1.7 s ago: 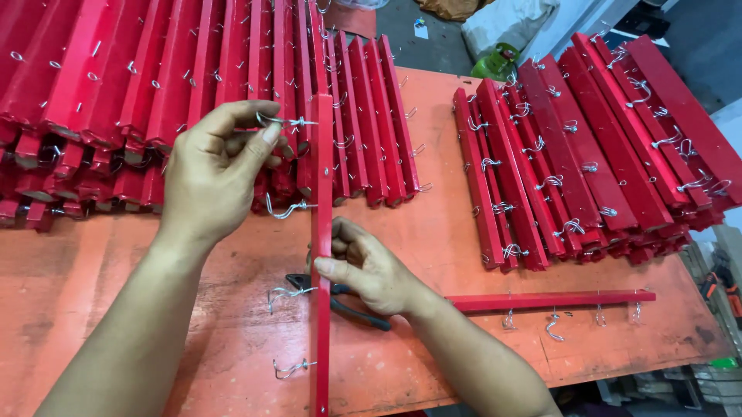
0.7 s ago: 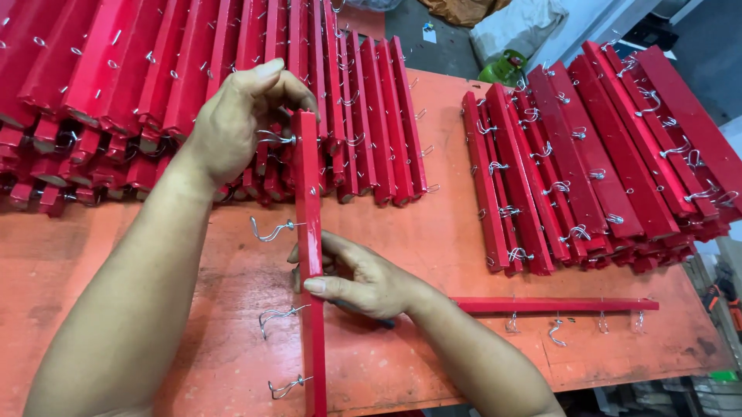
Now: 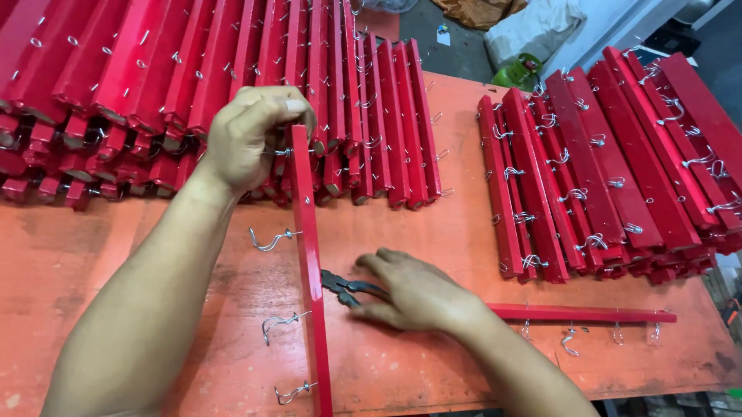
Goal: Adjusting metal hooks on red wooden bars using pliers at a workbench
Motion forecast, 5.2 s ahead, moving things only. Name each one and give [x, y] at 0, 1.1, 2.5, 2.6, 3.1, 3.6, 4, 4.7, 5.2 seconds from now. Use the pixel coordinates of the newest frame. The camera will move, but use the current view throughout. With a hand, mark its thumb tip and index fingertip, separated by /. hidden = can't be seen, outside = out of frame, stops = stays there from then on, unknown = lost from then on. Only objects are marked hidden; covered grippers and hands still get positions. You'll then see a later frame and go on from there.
red wooden bar with five hooks: [312, 295] [315, 299] [308, 293] [309, 292] [316, 293] [341, 281] [338, 285] [334, 283] [317, 286]
pliers with gray and orange handles: [354, 290] [380, 242] [352, 212] [343, 220] [342, 248] [367, 236] [364, 239] [360, 240] [378, 236]
left hand: [303, 104]/[315, 127] [308, 129]/[318, 140] [303, 122]/[309, 135] [304, 122]/[312, 136] [274, 76]/[314, 110] [324, 220]/[319, 205] [300, 197]/[319, 162] [316, 150]/[350, 143] [319, 176]/[333, 159]
right hand: [351, 315]/[356, 269] [384, 252]/[369, 233] [365, 191]/[346, 226] [357, 201]/[328, 231] [329, 271]/[334, 267] [343, 264]/[335, 253] [344, 271]/[340, 249] [331, 277]/[335, 254] [379, 238]/[370, 252]

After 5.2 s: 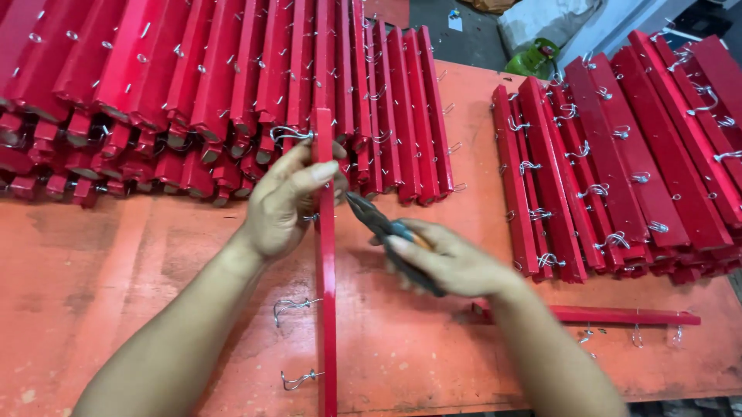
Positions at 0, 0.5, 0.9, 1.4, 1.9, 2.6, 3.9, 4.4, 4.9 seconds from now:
red wooden bar with five hooks: [327, 290] [336, 294] [337, 296] [329, 292] [325, 284] [382, 221] [356, 223] stops
pliers with gray and orange handles: [390, 236] [400, 247] [403, 249] [391, 250] [356, 268] [405, 241] [381, 232] [385, 235] [389, 240]
left hand: [327, 175]/[342, 156] [345, 189]/[358, 169] [347, 191]/[359, 171] [333, 183]/[349, 165] [306, 148]/[339, 155] [315, 171]/[373, 145] [307, 169]/[361, 172] [338, 197]/[362, 167] [348, 195]/[360, 179]
right hand: [390, 239]/[381, 252] [415, 253]/[393, 259] [414, 256]/[396, 264] [401, 231]/[400, 269] [360, 269]/[345, 294] [381, 274]/[374, 254] [359, 266]/[364, 261] [369, 265]/[369, 261] [361, 263]/[359, 252]

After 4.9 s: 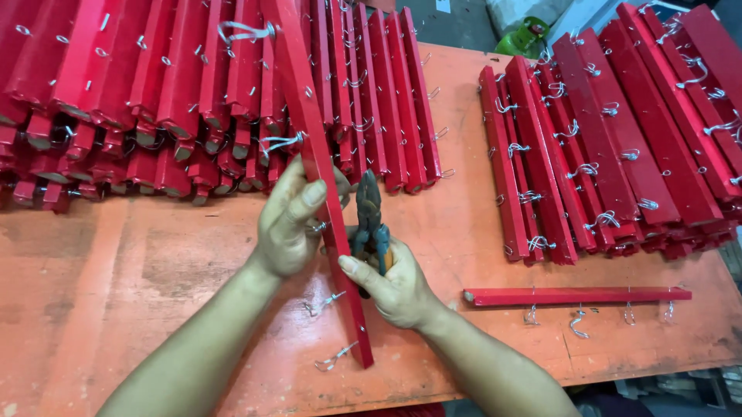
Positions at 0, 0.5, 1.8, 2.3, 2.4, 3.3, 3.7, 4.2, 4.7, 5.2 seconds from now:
red wooden bar with five hooks: [333, 214] [329, 214] [316, 218] [322, 219] [320, 217] [376, 223] [402, 201] [374, 245] [360, 257] [330, 271]
pliers with gray and orange handles: [371, 232] [371, 232] [380, 263] [371, 276] [382, 271] [439, 208] [444, 181] [409, 210] [391, 210] [364, 225]
left hand: [322, 187]/[336, 170] [318, 182]/[335, 172] [320, 195]/[321, 182] [305, 170]/[335, 192] [299, 165]/[319, 177] [328, 210]/[324, 198] [342, 241]/[365, 266] [311, 172]/[335, 197] [317, 171]/[321, 167] [283, 178]/[332, 167]
right hand: [343, 257]/[340, 246] [351, 263]/[342, 252] [385, 236]/[399, 301] [380, 287]/[353, 289] [376, 275]/[371, 292] [416, 271]/[400, 250] [426, 208]/[402, 177] [383, 230]/[374, 212] [360, 240]/[361, 233] [321, 282]/[312, 231]

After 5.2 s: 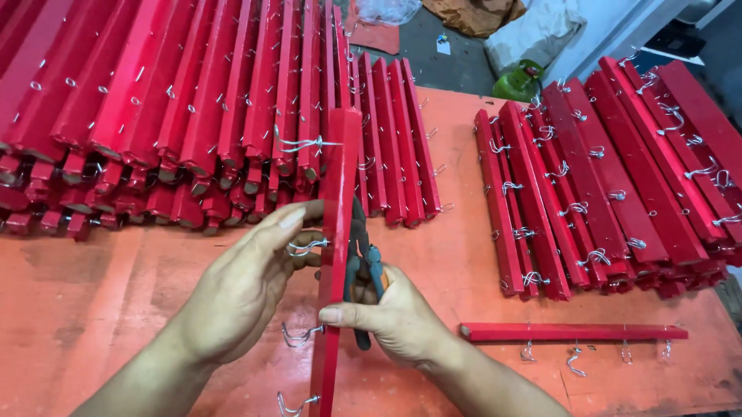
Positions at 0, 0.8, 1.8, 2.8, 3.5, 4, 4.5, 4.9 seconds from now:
red wooden bar with five hooks: [330, 303] [311, 312] [293, 311] [295, 334] [283, 329] [312, 317] [313, 318] [338, 299]
pliers with gray and orange handles: [363, 261] [341, 264] [343, 258] [373, 285] [326, 320] [349, 289] [344, 283] [366, 257]
left hand: [292, 218]/[336, 207] [311, 265]/[319, 218] [298, 272]/[303, 218] [323, 296]/[307, 254] [303, 282]/[290, 239] [310, 249]/[325, 230] [245, 125]/[249, 122] [187, 55]/[259, 88]
right hand: [323, 314]/[316, 264] [305, 329]/[306, 295] [319, 307]/[316, 290] [385, 303]/[392, 319] [338, 298]/[339, 369] [326, 325]/[332, 304] [309, 330]/[330, 302] [330, 312]/[340, 263]

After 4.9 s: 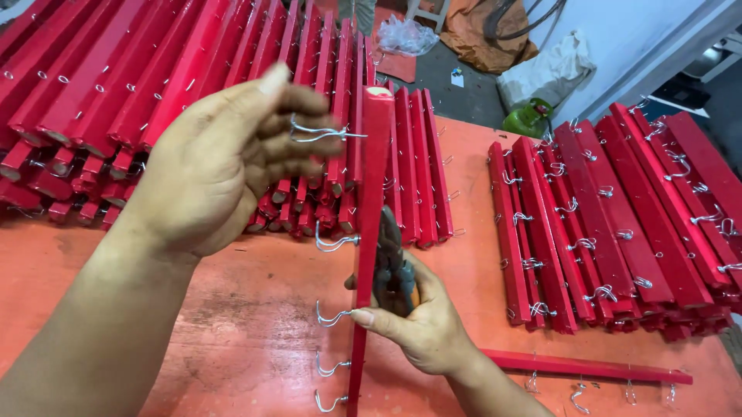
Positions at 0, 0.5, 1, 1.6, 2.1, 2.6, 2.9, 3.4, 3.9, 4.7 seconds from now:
red wooden bar with five hooks: [363, 303] [345, 297] [334, 301] [334, 307] [337, 309] [333, 295] [329, 282] [302, 264] [319, 275] [437, 212]
pliers with gray and orange handles: [392, 266] [374, 270] [365, 275] [457, 202] [433, 189] [358, 229] [349, 214] [352, 304] [357, 308] [363, 316]
left hand: [276, 76]/[325, 107] [340, 191]/[345, 99] [345, 189]/[343, 117] [358, 201]/[334, 147] [364, 205]/[343, 147] [348, 183]/[330, 126] [333, 140]/[323, 95] [277, 74]/[277, 71] [291, 66]/[300, 76] [364, 161]/[364, 128]
right hand: [357, 314]/[366, 271] [338, 320]/[360, 296] [328, 326]/[350, 297] [474, 241]/[465, 244] [463, 221]/[458, 233] [394, 215]/[375, 270] [374, 214]/[353, 241] [351, 317]/[358, 284] [366, 321]/[353, 307] [448, 293]/[460, 301]

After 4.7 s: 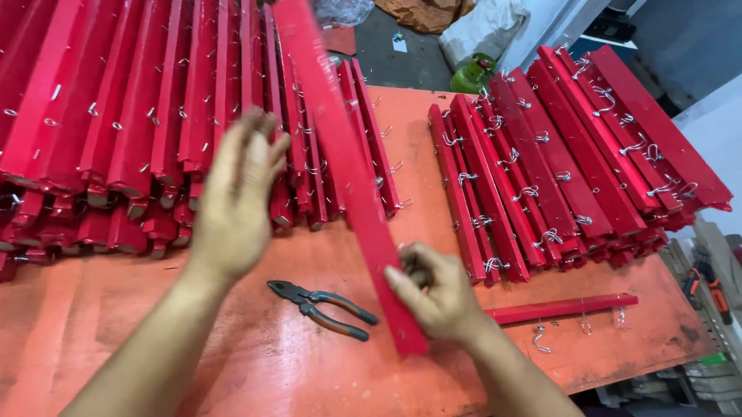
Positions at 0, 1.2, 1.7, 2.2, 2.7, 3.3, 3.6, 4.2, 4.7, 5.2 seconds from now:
red wooden bar with five hooks: [358, 191] [396, 125] [400, 120] [390, 156] stops
red wooden bar with four hooks: [488, 188] [488, 188] [488, 188] [479, 176] [478, 178] [381, 222] [336, 217] [304, 267] [308, 283] [336, 274]
left hand: [255, 149]/[255, 111] [375, 200]/[372, 174] [376, 199]/[374, 173] [433, 208]/[435, 185] [470, 181]/[464, 165] [384, 188]/[392, 187] [336, 218]/[342, 203] [288, 281]/[303, 269] [300, 297]/[315, 281] [311, 298]/[327, 273]
right hand: [388, 272]/[403, 278] [392, 160]/[403, 164] [409, 188]/[420, 189] [494, 199]/[503, 200] [499, 196]/[507, 199] [401, 233]/[396, 239] [346, 241]/[344, 245] [332, 259]/[322, 261] [323, 267]/[317, 272] [349, 262]/[369, 251]

